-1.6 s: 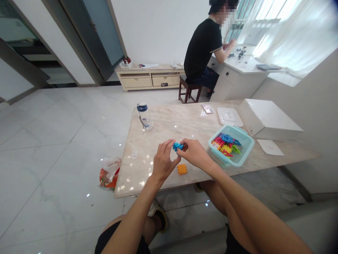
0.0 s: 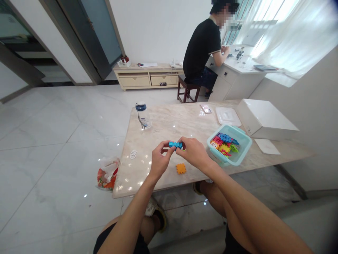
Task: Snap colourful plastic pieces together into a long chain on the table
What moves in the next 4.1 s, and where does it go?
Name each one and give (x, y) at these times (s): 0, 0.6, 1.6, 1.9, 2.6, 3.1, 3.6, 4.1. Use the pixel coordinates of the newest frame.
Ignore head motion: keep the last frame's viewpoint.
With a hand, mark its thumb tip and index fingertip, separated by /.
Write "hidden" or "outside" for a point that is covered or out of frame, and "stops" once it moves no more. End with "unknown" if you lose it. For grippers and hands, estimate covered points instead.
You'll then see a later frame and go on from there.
blue interlocking plastic pieces: (176, 145) (174, 144) (186, 143) (183, 144) (181, 147) (180, 147) (207, 129) (233, 136)
right hand: (177, 148)/(178, 146) (175, 149)/(174, 144) (188, 146)/(189, 143) (186, 147)/(186, 144) (184, 151)/(183, 148) (184, 151)/(183, 148) (210, 135)/(211, 132) (237, 141)/(240, 139)

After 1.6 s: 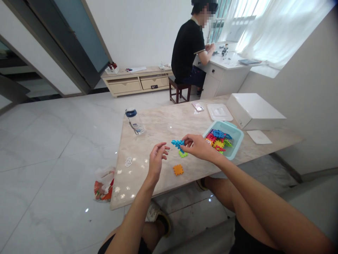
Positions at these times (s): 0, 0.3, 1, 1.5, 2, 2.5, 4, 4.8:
blue interlocking plastic pieces: (178, 145) (175, 146) (174, 150) (173, 149) (199, 128) (226, 132) (220, 148) (220, 148)
single orange square plastic piece: (178, 170) (178, 170) (178, 170) (178, 170) (178, 170) (178, 170) (179, 167) (166, 149)
lime green square plastic piece: (183, 154) (183, 154) (183, 154) (183, 154) (183, 154) (183, 154) (185, 151) (163, 145)
left hand: (165, 147)/(166, 144) (165, 147)/(165, 144) (169, 147)/(169, 146) (167, 146)/(169, 145) (164, 145)/(167, 145) (169, 144)/(170, 144) (179, 171)/(179, 165) (163, 147)/(166, 146)
right hand: (181, 147)/(182, 144) (179, 149)/(179, 145) (177, 153)/(176, 150) (177, 153)/(177, 150) (202, 133)/(203, 131) (229, 136)/(232, 134) (184, 154)/(184, 148) (164, 145)/(164, 145)

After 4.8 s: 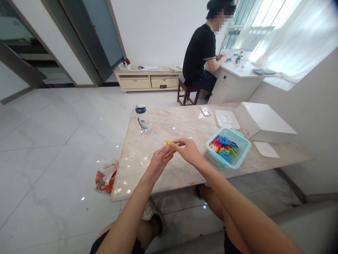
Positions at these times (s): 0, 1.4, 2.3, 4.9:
single orange square plastic piece: (172, 148) (213, 136) hidden hidden
lime green square plastic piece: (170, 144) (214, 134) hidden hidden
right hand: (170, 144)/(170, 145) (208, 139)/(210, 132) (224, 144)/(221, 143) (208, 144)/(212, 145)

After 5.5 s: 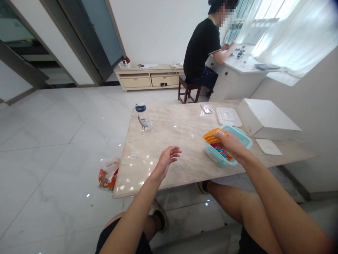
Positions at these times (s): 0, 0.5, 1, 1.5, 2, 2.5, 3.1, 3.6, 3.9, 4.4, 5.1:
stack of orange plastic pieces: (214, 136) (171, 148) (167, 150) (169, 151) (171, 151) (173, 151) (175, 153) (175, 154) (188, 151) (186, 150) (180, 150)
left hand: (175, 147)/(179, 149) (168, 142)/(175, 144) (166, 145)/(168, 146) (166, 149)/(166, 148) (169, 152)/(168, 150) (170, 154)/(167, 152) (171, 159)/(167, 154) (167, 158)/(167, 153) (173, 152)/(173, 146) (175, 154)/(175, 149) (173, 156)/(174, 154)
right hand: (214, 134)/(211, 135) (174, 148)/(174, 146) (165, 148)/(167, 142) (168, 149)/(171, 150) (173, 149)/(172, 145) (174, 152)/(177, 148) (181, 157)/(180, 148) (179, 157)/(176, 147) (201, 130)/(198, 127) (217, 143)/(220, 139) (214, 144)/(216, 141)

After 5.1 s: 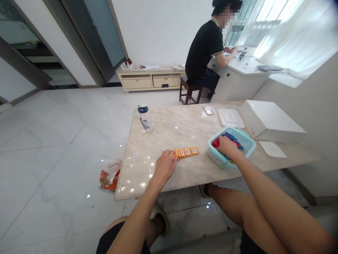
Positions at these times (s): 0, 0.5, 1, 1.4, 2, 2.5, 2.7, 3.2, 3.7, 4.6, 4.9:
stack of orange plastic pieces: (184, 153) (184, 153) (171, 163) (171, 163) (165, 162) (175, 160) (176, 159) (184, 161) (204, 159) (201, 153) (199, 155)
stack of red plastic pieces: (217, 143) (220, 142) (189, 144) (172, 149) (175, 152) (178, 153) (179, 153) (185, 152) stops
left hand: (176, 158)/(176, 155) (175, 155)/(175, 154) (172, 147)/(174, 149) (165, 151)/(164, 148) (166, 164)/(164, 156) (169, 164)/(168, 156) (169, 163)/(168, 154) (172, 157)/(175, 151) (168, 158)/(167, 150) (170, 155)/(169, 151) (170, 155)/(169, 152)
right hand: (217, 146)/(219, 143) (219, 144)/(223, 140) (185, 150)/(185, 140) (170, 156)/(168, 149) (176, 158)/(172, 150) (184, 157)/(180, 149) (186, 158)/(181, 147) (195, 155)/(191, 144) (235, 132)/(231, 127) (222, 142)/(227, 134) (220, 142)/(226, 136)

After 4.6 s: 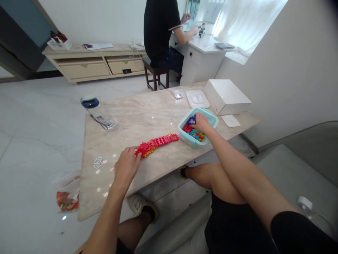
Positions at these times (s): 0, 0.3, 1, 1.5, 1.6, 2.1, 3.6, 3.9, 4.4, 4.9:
stack of orange plastic pieces: (149, 151) (149, 152) (142, 156) (143, 155) (142, 156) (142, 156) (147, 155) stops
stack of red plastic pieces: (156, 143) (156, 144) (149, 147) (149, 147) (148, 147) (147, 147) (148, 147) (147, 150) stops
bunch of purple and blue plastic pieces: (192, 121) (192, 121) (192, 123) (193, 123) (193, 124) (197, 124) (199, 119) (200, 117) (190, 113) (166, 122)
right hand: (191, 126)/(195, 116) (190, 126)/(194, 119) (189, 126)/(195, 122) (189, 125)/(197, 122) (189, 128)/(197, 124) (193, 129)/(199, 126) (201, 124)/(199, 119) (201, 120)/(199, 114) (185, 114)/(189, 111) (162, 125)/(165, 121)

